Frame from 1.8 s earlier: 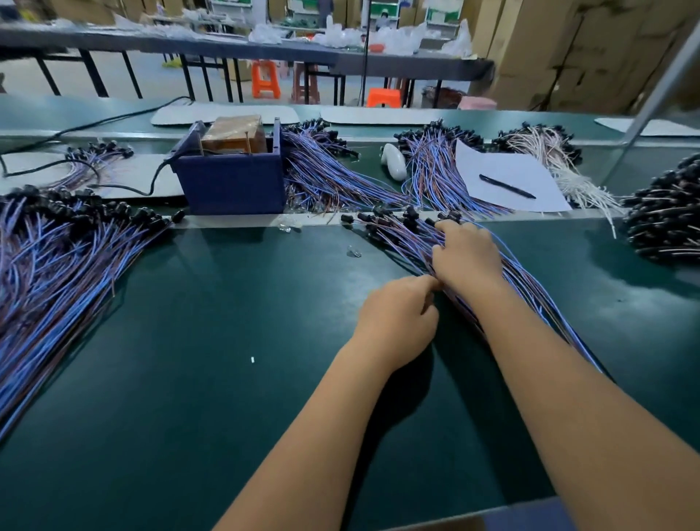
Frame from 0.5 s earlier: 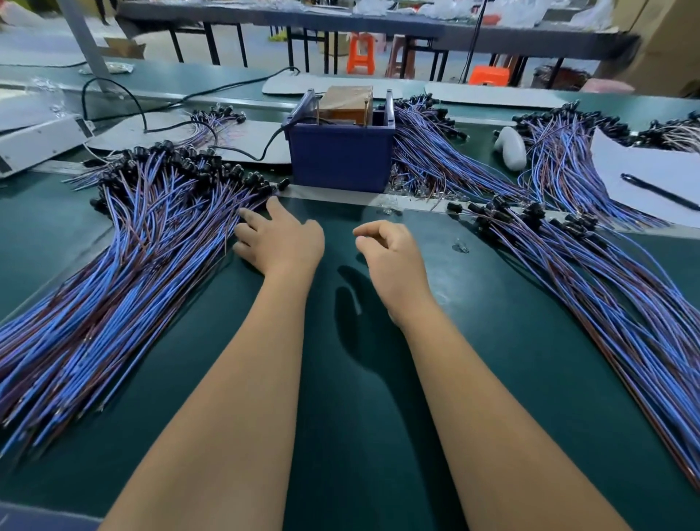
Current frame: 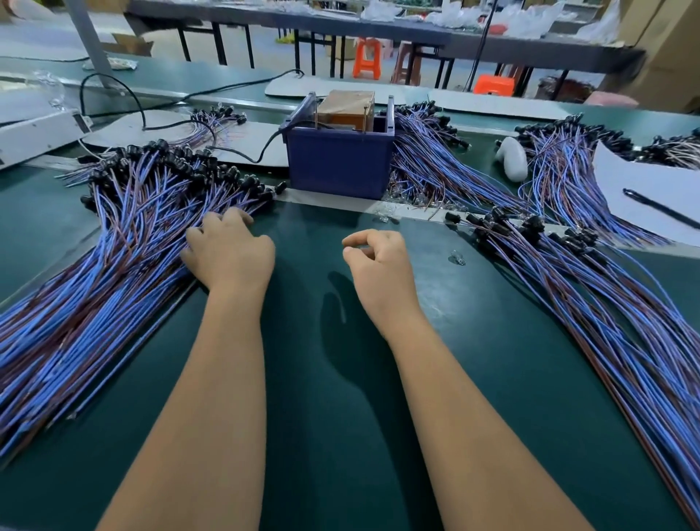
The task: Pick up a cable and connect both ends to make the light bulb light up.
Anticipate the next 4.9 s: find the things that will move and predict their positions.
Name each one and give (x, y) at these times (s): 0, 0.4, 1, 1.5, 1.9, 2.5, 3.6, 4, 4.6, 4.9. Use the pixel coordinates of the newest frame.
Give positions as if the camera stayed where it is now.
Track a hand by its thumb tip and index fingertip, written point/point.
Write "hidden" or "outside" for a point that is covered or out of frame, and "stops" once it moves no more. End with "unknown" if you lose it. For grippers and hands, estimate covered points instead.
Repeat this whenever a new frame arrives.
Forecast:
blue and brown cable with bulb: hidden (219, 236) (223, 238) (308, 243) (362, 225) (325, 263) (369, 264) (353, 270) (339, 304) (341, 286)
left hand: (251, 237)/(241, 222) (240, 216)/(238, 216) (273, 187)/(279, 189) (383, 220)/(391, 219) (341, 193)/(357, 172) (324, 223)/(339, 199) (345, 220)/(369, 221) (336, 226)/(362, 220) (335, 216)/(354, 217) (327, 212)/(344, 211)
right hand: (348, 246)/(339, 246) (352, 246)/(343, 244) (358, 244)/(345, 241) (414, 212)/(409, 211) (430, 222)/(434, 210) (435, 190)/(355, 225) (379, 236)/(367, 219) (379, 252)/(365, 215) (393, 224)/(383, 210) (401, 213)/(392, 203)

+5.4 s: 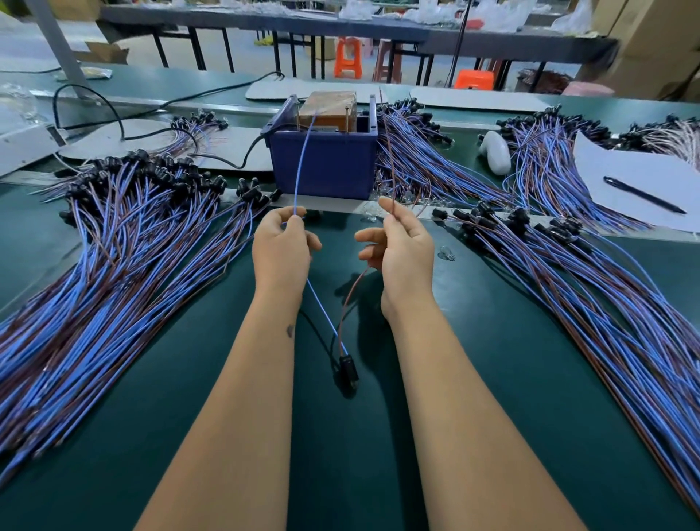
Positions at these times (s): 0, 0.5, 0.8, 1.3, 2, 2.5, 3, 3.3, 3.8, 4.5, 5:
blue and brown cable with bulb: (310, 282) (310, 283) (310, 287) (308, 288) (308, 291) (343, 269) (326, 213) (378, 245) (496, 319) (579, 320) (579, 320)
blue and brown cable with bulb: hidden hidden hidden hidden hidden hidden hidden hidden (212, 264) (212, 264) (202, 279)
left hand: (291, 222)/(305, 213) (288, 217)/(300, 209) (286, 220)/(294, 209) (280, 223)/(290, 211) (282, 223)/(291, 212) (341, 214)/(349, 222) (311, 206)/(314, 208) (380, 250)/(381, 245) (400, 280)/(423, 283) (373, 255)/(397, 255) (331, 234)/(324, 214)
right hand: (388, 218)/(377, 201) (380, 231)/(368, 208) (376, 232)/(364, 211) (373, 233)/(359, 213) (373, 235)/(358, 213) (345, 227)/(338, 226) (364, 205)/(347, 198) (431, 207)/(412, 215) (482, 218)/(464, 235) (445, 234)/(457, 205) (347, 247)/(336, 242)

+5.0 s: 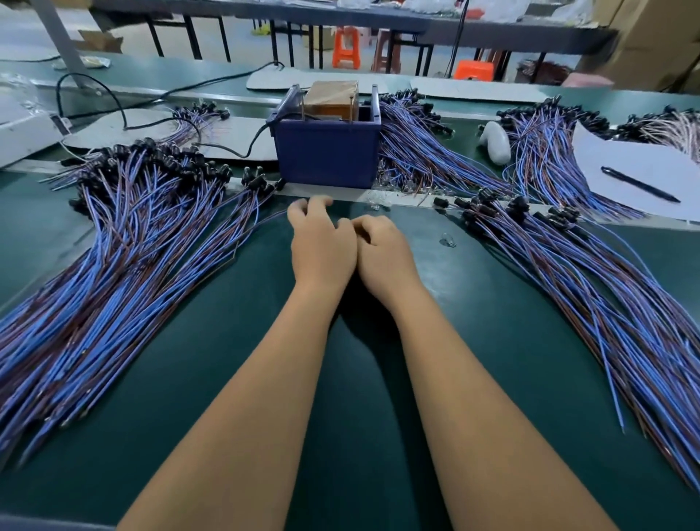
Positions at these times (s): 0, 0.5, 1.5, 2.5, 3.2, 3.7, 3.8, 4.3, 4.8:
blue and brown cable with bulb: (213, 263) (224, 278) (294, 228) (348, 261) (350, 268) (356, 261) (345, 261) (316, 265) (321, 257)
left hand: (337, 220)/(329, 202) (318, 225)/(303, 215) (314, 213)/(325, 217) (373, 233)/(372, 233) (350, 225)/(370, 223) (342, 215)/(359, 213) (326, 212)/(344, 211) (303, 207)/(320, 200) (302, 196)/(315, 187)
right hand: (352, 233)/(341, 228) (356, 235)/(341, 231) (329, 236)/(325, 228) (367, 209)/(357, 217) (348, 237)/(337, 236) (356, 223)/(343, 221) (360, 219)/(348, 218) (370, 208)/(359, 207) (372, 203)/(360, 196)

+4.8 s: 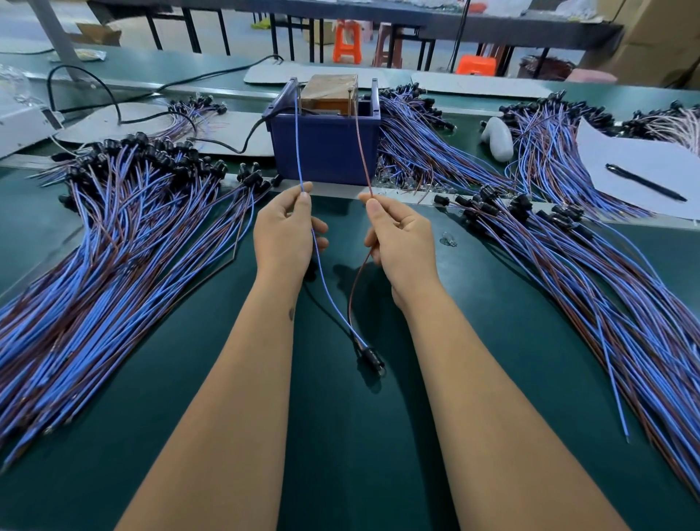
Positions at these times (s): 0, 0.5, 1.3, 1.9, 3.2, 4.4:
blue and brown cable with bulb: (318, 257) (307, 274) (305, 274) (305, 276) (344, 206) (545, 276)
left hand: (299, 193)/(313, 185) (288, 213)/(306, 192) (290, 211)/(300, 190) (291, 214)/(306, 193) (331, 200)/(331, 201) (362, 243)/(390, 241)
right hand: (371, 202)/(359, 194) (376, 212)/(365, 196) (374, 211)/(362, 195) (374, 211)/(362, 194) (392, 192)/(366, 191) (430, 215)/(438, 197)

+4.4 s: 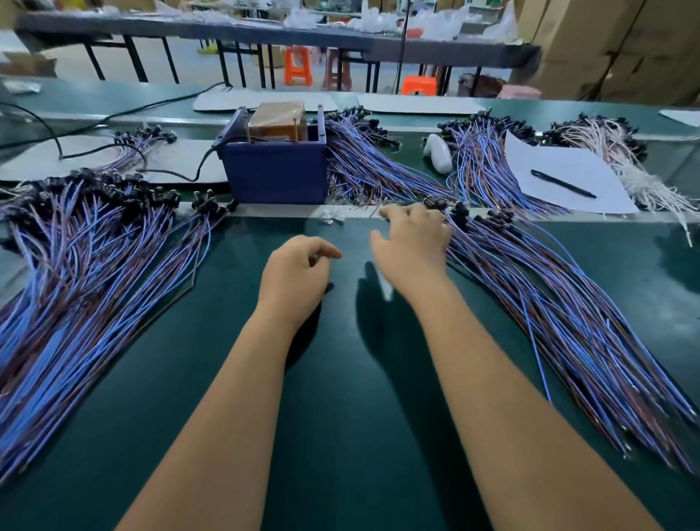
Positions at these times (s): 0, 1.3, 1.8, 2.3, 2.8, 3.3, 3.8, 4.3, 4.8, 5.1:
blue and brown cable with bulb: hidden (210, 253) (243, 219) (287, 255) (325, 278) (317, 275) (310, 270) (336, 283) (339, 285) (343, 293)
left hand: (317, 260)/(342, 255) (235, 224)/(245, 216) (274, 213)/(303, 213) (286, 231)/(283, 219) (328, 260)/(335, 246) (321, 251)/(325, 244) (305, 237)/(322, 253) (266, 224)/(280, 224) (234, 233)/(242, 230) (234, 211)/(253, 213)
right hand: (377, 228)/(384, 211) (310, 253)/(299, 253) (330, 204)/(305, 219) (288, 294)/(302, 284) (328, 224)/(307, 237) (343, 243)/(331, 236) (325, 231)/(323, 233) (341, 224)/(330, 223) (333, 233)/(318, 228) (338, 235)/(324, 234)

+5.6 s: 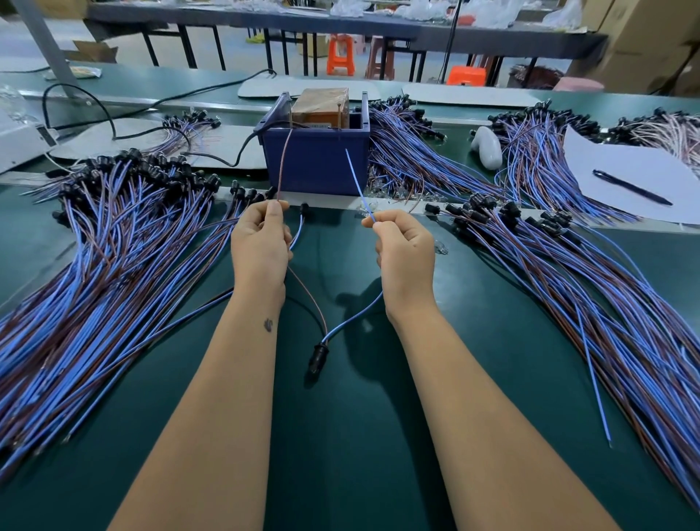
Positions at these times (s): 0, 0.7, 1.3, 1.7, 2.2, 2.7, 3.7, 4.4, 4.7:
blue and brown cable with bulb: (381, 292) (374, 281) (374, 273) (375, 272) (373, 273) (372, 270) (369, 272) (346, 270) (344, 270)
left hand: (271, 203)/(289, 207) (272, 203)/(289, 206) (273, 205)/(290, 207) (275, 206)/(292, 207) (274, 205)/(291, 207) (274, 205)/(291, 208) (269, 204)/(285, 207) (332, 205)/(346, 210) (333, 213)/(345, 217)
right hand: (378, 231)/(365, 228) (368, 221)/(353, 212) (372, 213)/(359, 200) (371, 212)/(358, 197) (365, 215)/(355, 200) (371, 212)/(362, 196) (362, 215)/(351, 199) (339, 228)/(332, 222) (347, 233)/(331, 228)

